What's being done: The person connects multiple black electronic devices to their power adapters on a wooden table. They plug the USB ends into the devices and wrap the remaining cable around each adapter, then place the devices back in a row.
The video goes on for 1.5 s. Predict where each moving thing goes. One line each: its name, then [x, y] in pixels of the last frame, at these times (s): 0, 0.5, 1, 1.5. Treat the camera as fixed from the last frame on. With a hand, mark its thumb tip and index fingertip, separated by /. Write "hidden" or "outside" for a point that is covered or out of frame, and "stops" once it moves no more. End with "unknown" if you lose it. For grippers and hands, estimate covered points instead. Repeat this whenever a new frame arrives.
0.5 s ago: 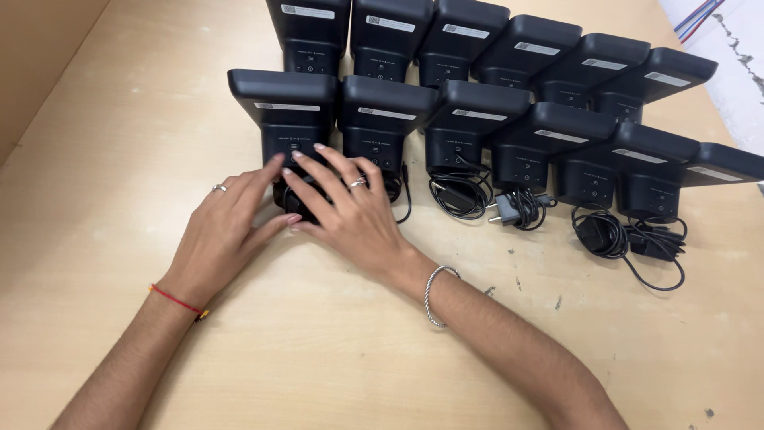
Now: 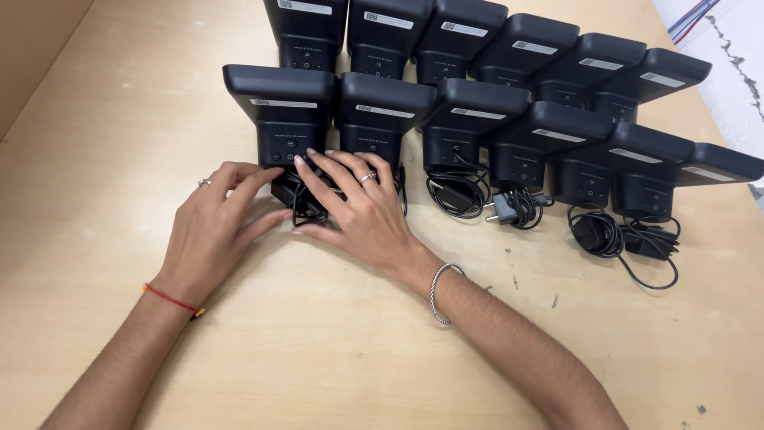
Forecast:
right hand: [302, 235]/[301, 165] [304, 226]/[300, 167] [329, 196]/[312, 172] [322, 179]/[320, 170]

